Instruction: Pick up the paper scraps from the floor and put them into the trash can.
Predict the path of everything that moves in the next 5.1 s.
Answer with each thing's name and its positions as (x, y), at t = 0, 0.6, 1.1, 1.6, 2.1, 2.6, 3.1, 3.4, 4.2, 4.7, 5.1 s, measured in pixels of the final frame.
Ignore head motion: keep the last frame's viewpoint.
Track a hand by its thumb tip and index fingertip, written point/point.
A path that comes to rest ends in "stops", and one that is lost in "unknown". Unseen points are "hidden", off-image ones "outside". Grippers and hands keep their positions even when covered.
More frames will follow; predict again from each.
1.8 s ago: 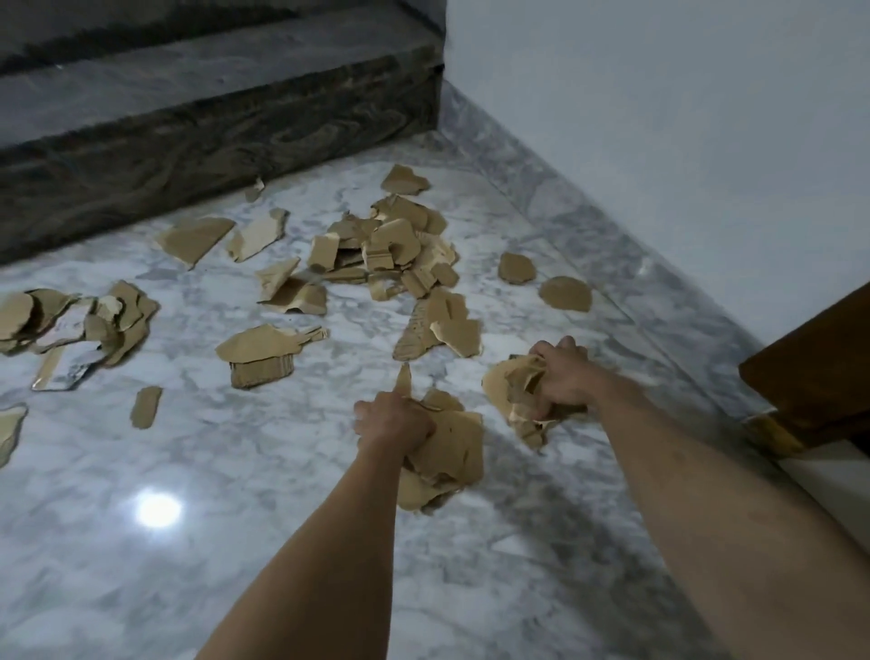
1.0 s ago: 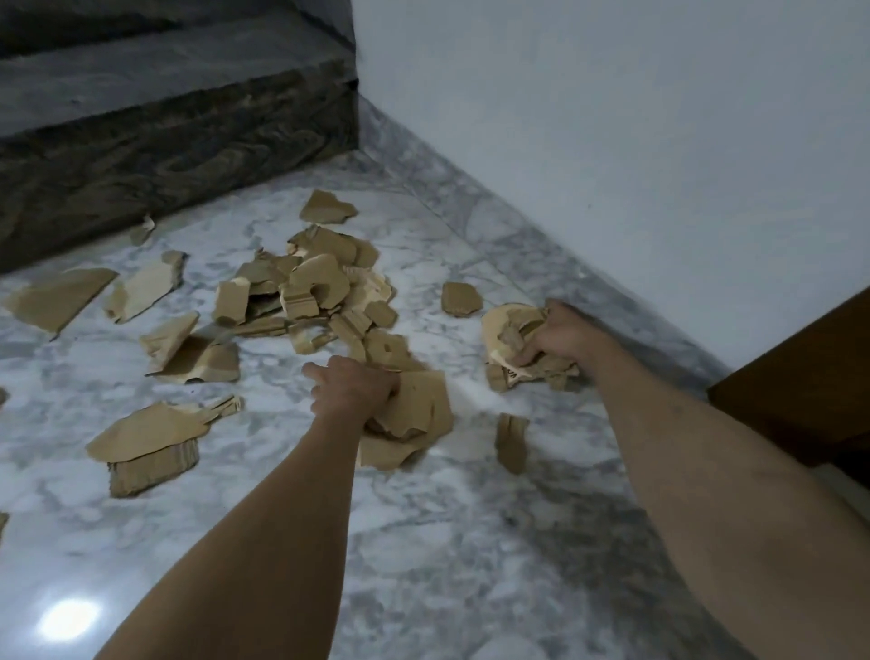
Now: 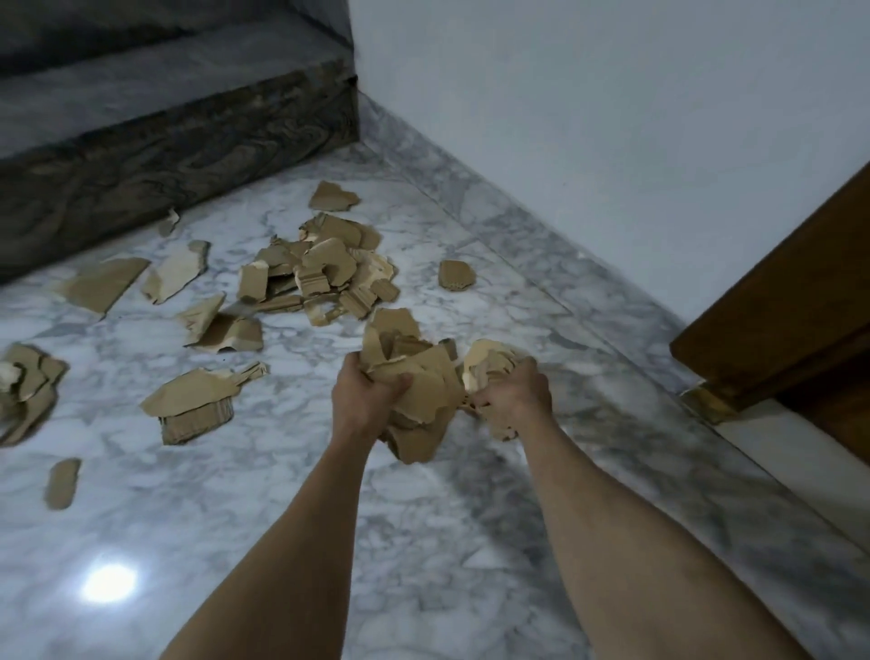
stack of brown cardboard scraps: (416, 395) (395, 392) (327, 388) (328, 383) (427, 334) hidden hidden hidden hidden hidden hidden
handful of brown cardboard scraps: (492, 381) (470, 353) (386, 344) (394, 339) (613, 302) hidden hidden hidden hidden hidden hidden
left hand: (406, 374)/(379, 361) (396, 394)/(377, 380) (325, 388)/(310, 382) (330, 386)/(313, 381) (431, 331)/(399, 314) unknown
right hand: (475, 393)/(522, 370) (449, 369)/(484, 342) (376, 366)/(405, 312) (393, 361)/(410, 328) (569, 322)/(612, 287) unknown

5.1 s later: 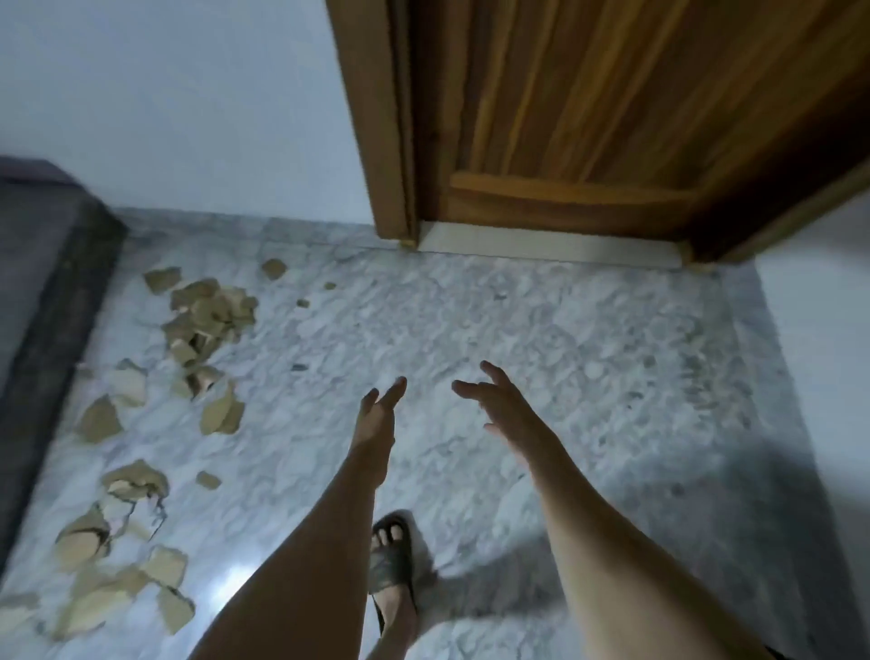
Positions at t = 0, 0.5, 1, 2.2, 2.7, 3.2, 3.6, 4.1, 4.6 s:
bundle of torn cardboard pieces: (222, 412) (222, 412) (222, 412) (209, 349) (205, 355) (200, 323) (205, 319) (222, 325) (209, 297)
heap of torn cardboard pieces: (209, 316) (209, 316) (209, 316) (209, 316) (209, 316) (213, 300) (210, 298) (242, 285) (252, 278)
left hand: (403, 378)/(382, 388) (140, 340)/(146, 367) (239, 329)/(217, 355) (222, 342)/(195, 351) (219, 341)/(198, 365) (204, 308)/(205, 320) (208, 304)/(204, 316) (229, 315)/(228, 322) (213, 286)/(205, 290)
right hand: (450, 382)/(476, 360) (205, 306)/(235, 277) (282, 275)/(292, 263) (266, 282)/(265, 277) (264, 285)/(264, 267) (229, 302)/(226, 286) (228, 305)/(219, 294) (238, 287)/(238, 276) (247, 278)/(250, 266)

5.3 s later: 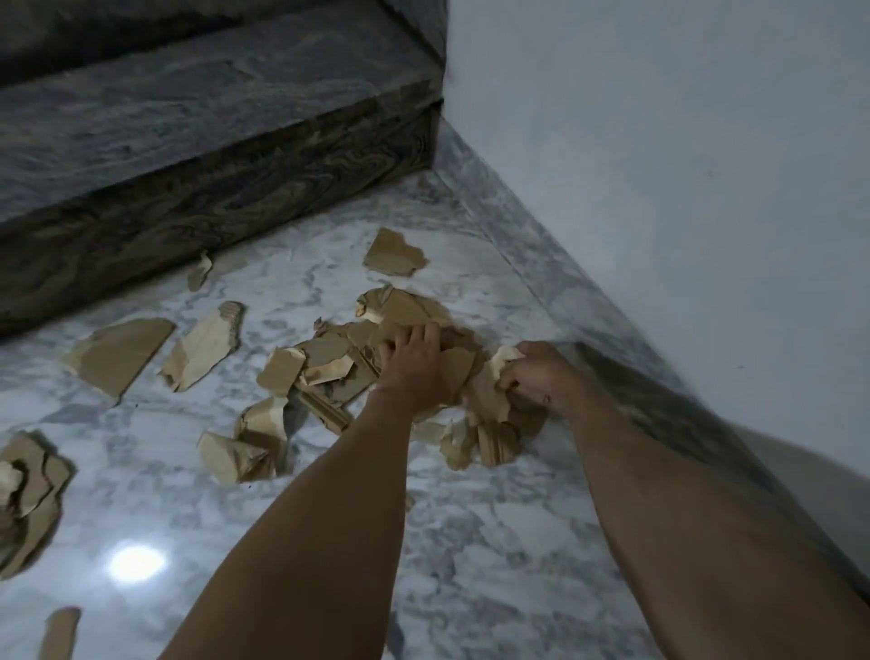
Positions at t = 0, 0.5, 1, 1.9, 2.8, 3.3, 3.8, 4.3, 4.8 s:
bundle of torn cardboard pieces: (432, 367) (348, 357) (344, 368) (377, 436) (319, 437) (317, 478) (392, 518) (380, 530) (358, 533)
heap of torn cardboard pieces: (498, 389) (451, 309) (404, 337) (468, 435) (467, 409) (467, 450) (448, 450) (464, 463) (457, 434)
left hand: (451, 390)/(434, 339) (374, 351)/(342, 338) (369, 367)/(333, 345) (389, 453)/(378, 383) (354, 447)/(331, 410) (352, 477)/(340, 437) (416, 537)/(402, 468) (403, 525)/(385, 494) (380, 509)/(363, 498)
right hand: (497, 385)/(503, 366) (444, 307)/(456, 281) (396, 348)/(413, 293) (455, 441)/(493, 395) (454, 418)/(474, 383) (453, 464)/(463, 435) (447, 473)/(469, 411) (456, 478)/(464, 445) (446, 443)/(460, 408)

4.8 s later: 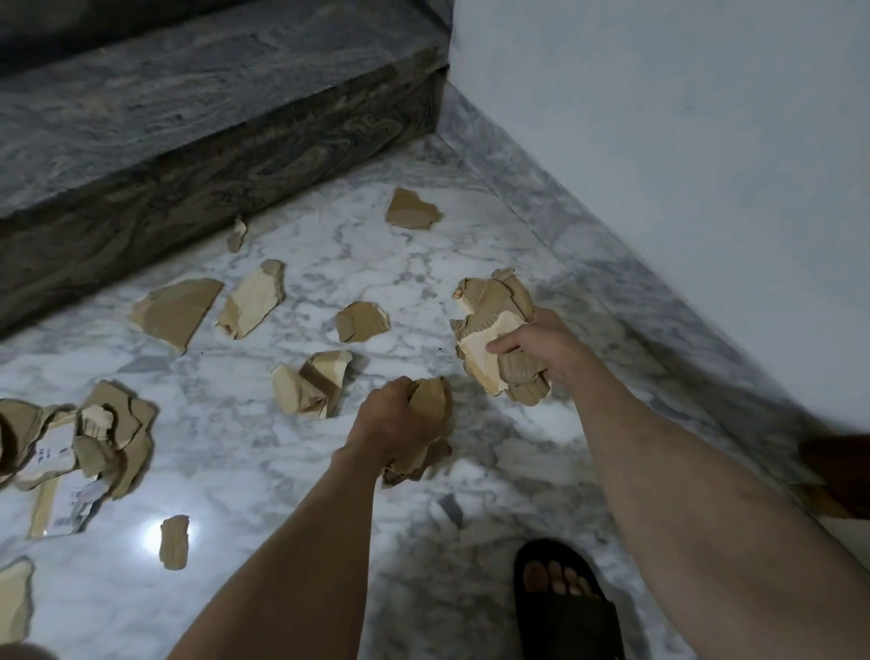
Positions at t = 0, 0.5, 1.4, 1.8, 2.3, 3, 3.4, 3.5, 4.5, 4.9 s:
bundle of torn cardboard pieces: (421, 427) (337, 396) (328, 405) (339, 360) (274, 302) (322, 301) (352, 335) (352, 338) (272, 442) (223, 490)
heap of torn cardboard pieces: (499, 337) (412, 328) (379, 344) (412, 257) (407, 225) (475, 296) (510, 384) (502, 389) (382, 479) (334, 433)
left hand: (439, 406)/(421, 402) (352, 376)/(300, 348) (346, 392)/(319, 382) (352, 341)/(317, 335) (292, 292)/(253, 289) (340, 298)/(315, 284) (369, 327)/(332, 315) (371, 329)/(333, 317) (290, 427)/(262, 424) (240, 465)/(211, 467)
right hand: (487, 351)/(493, 326) (414, 346)/(411, 310) (385, 362)/(377, 313) (399, 272)/(414, 218) (395, 236)/(419, 201) (467, 318)/(470, 290) (506, 402)/(510, 365) (498, 412)/(506, 378) (397, 465)/(357, 451) (346, 446)/(319, 389)

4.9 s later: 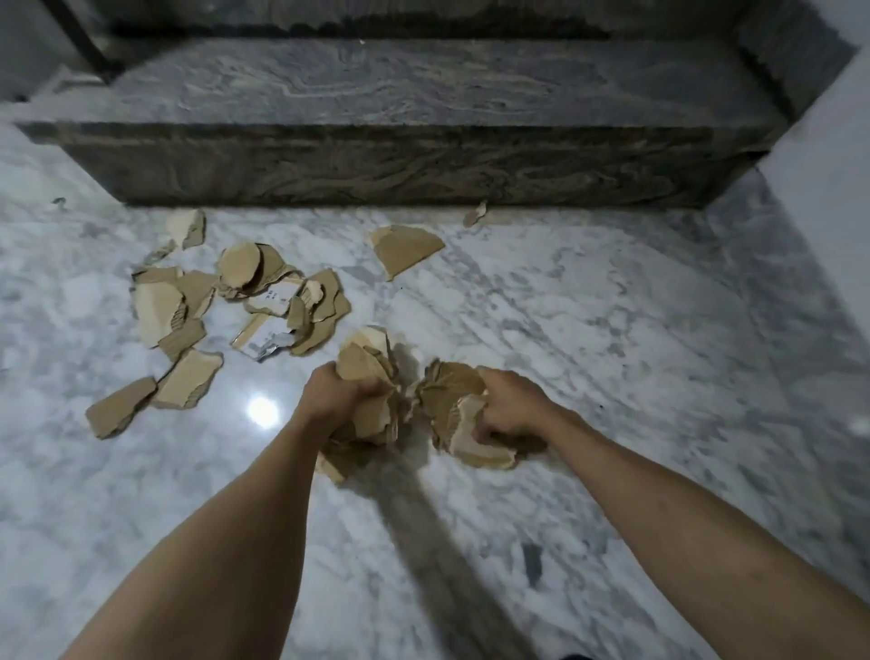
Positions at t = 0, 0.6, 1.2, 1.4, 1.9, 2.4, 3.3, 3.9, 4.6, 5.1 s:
bundle of torn cardboard pieces: (366, 399) (326, 438) (376, 437) (348, 441) (351, 461) (400, 451) (396, 465) (391, 475) (404, 428) (470, 299)
heap of torn cardboard pieces: (468, 415) (479, 420) (474, 416) (445, 380) (424, 393) (491, 440) (522, 385) (492, 468) (520, 348) (657, 228)
left hand: (391, 388)/(365, 376) (350, 431)/(307, 417) (401, 430)/(373, 406) (377, 439)/(351, 414) (375, 449)/(349, 428) (425, 436)/(398, 424) (425, 451)/(397, 440) (416, 461)/(391, 446) (424, 412)/(407, 403) (514, 281)/(463, 292)
right hand: (474, 433)/(475, 371) (484, 442)/(471, 384) (479, 439)/(472, 392) (457, 398)/(436, 339) (438, 415)/(431, 372) (512, 460)/(485, 401) (519, 407)/(534, 367) (509, 480)/(495, 450) (516, 367)/(529, 340) (626, 266)/(642, 254)

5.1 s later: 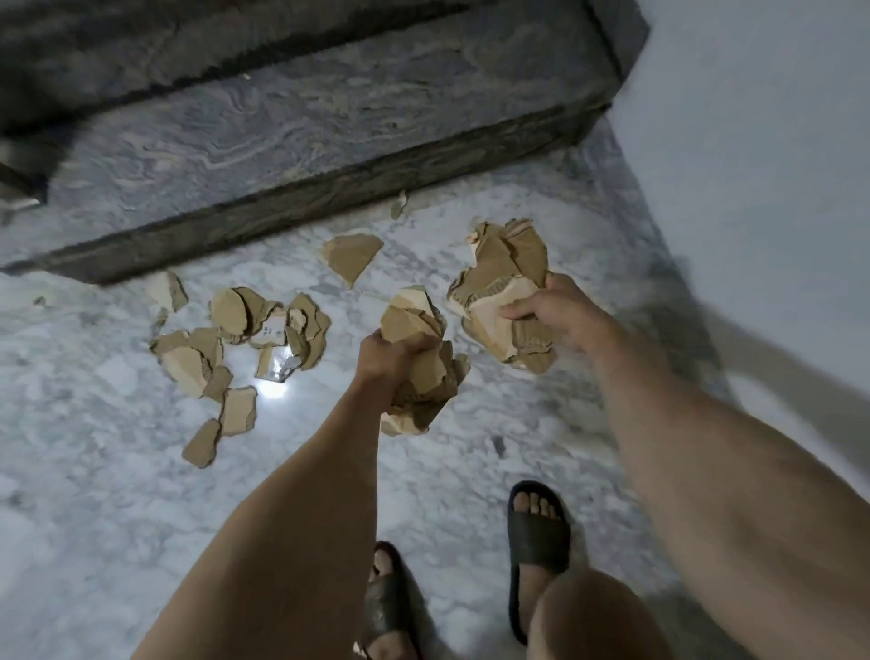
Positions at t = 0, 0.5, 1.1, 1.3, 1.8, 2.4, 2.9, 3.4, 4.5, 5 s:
bundle of torn cardboard pieces: (417, 359) (748, 500) hidden hidden outside outside hidden hidden hidden hidden
heap of torn cardboard pieces: (503, 295) outside hidden hidden outside hidden hidden hidden hidden hidden
cardboard scraps with white labels: (272, 331) (272, 331) (272, 331) (272, 331) (272, 331) (272, 331) (272, 331) (272, 331) (272, 331) (287, 300)
left hand: (437, 339)/(411, 336) (832, 478)/(700, 394) unknown
right hand: (494, 312)/(506, 289) outside unknown

